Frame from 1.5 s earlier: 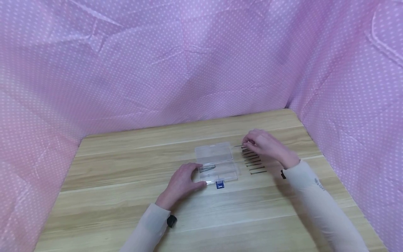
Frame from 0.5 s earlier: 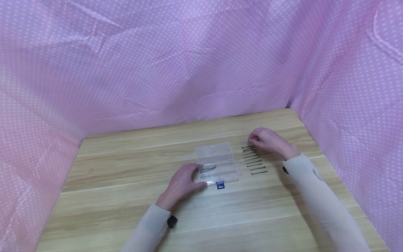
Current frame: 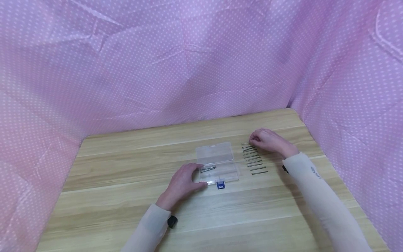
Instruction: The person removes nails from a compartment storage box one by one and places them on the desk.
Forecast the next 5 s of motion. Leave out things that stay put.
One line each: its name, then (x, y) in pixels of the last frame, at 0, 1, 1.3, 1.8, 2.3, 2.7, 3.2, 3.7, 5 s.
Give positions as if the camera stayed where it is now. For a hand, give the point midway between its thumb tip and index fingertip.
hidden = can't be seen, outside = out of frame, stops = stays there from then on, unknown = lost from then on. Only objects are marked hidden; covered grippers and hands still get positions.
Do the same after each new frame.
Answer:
right hand: (251, 143) (250, 142) (247, 140) (239, 147) (229, 156) (220, 162) (213, 168) (210, 170) (215, 172)

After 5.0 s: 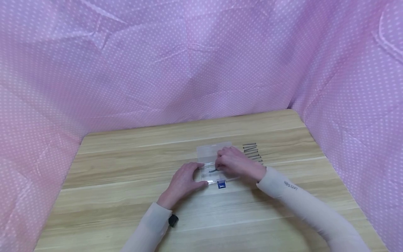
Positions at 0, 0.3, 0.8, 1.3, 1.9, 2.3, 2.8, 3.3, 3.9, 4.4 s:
dark metal nail: (214, 171) (214, 171) (215, 170) (216, 170) (216, 169) (217, 167) (221, 164) (223, 162) (227, 161) (232, 159)
right hand: (216, 171) (217, 171) (217, 171) (218, 170) (218, 169) (220, 167) (224, 164) (227, 162) (231, 161) (236, 160)

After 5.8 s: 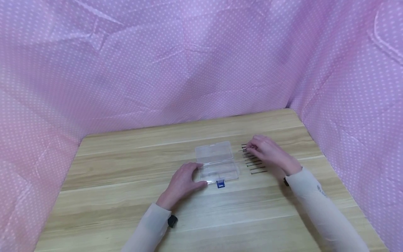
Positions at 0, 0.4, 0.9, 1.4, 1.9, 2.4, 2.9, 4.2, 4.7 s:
dark metal nail: (244, 150) (246, 147) (247, 145) (248, 143) (248, 142) (247, 142) (247, 142) hidden hidden
right hand: (247, 150) (249, 147) (250, 144) (251, 143) (251, 141) (249, 141) (249, 141) (238, 145) (227, 154)

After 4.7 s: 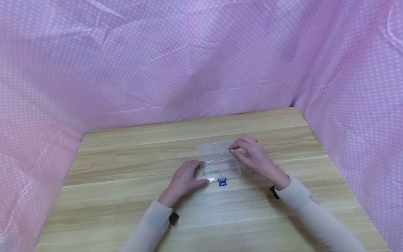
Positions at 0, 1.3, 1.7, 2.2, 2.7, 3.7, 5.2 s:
dark metal nail: hidden hidden hidden hidden (210, 166) (215, 168) (218, 168)
right hand: (230, 152) (213, 166) (212, 168) (214, 167) (214, 165) (217, 168) (220, 170)

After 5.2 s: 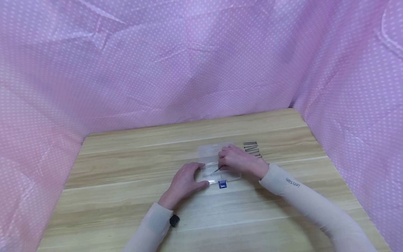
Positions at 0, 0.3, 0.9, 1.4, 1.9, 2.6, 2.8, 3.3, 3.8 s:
dark metal nail: (218, 170) (218, 170) (218, 169) (223, 164) (233, 154) (247, 139) stops
right hand: (219, 171) (219, 170) (220, 168) (225, 163) (236, 153) (251, 139) stops

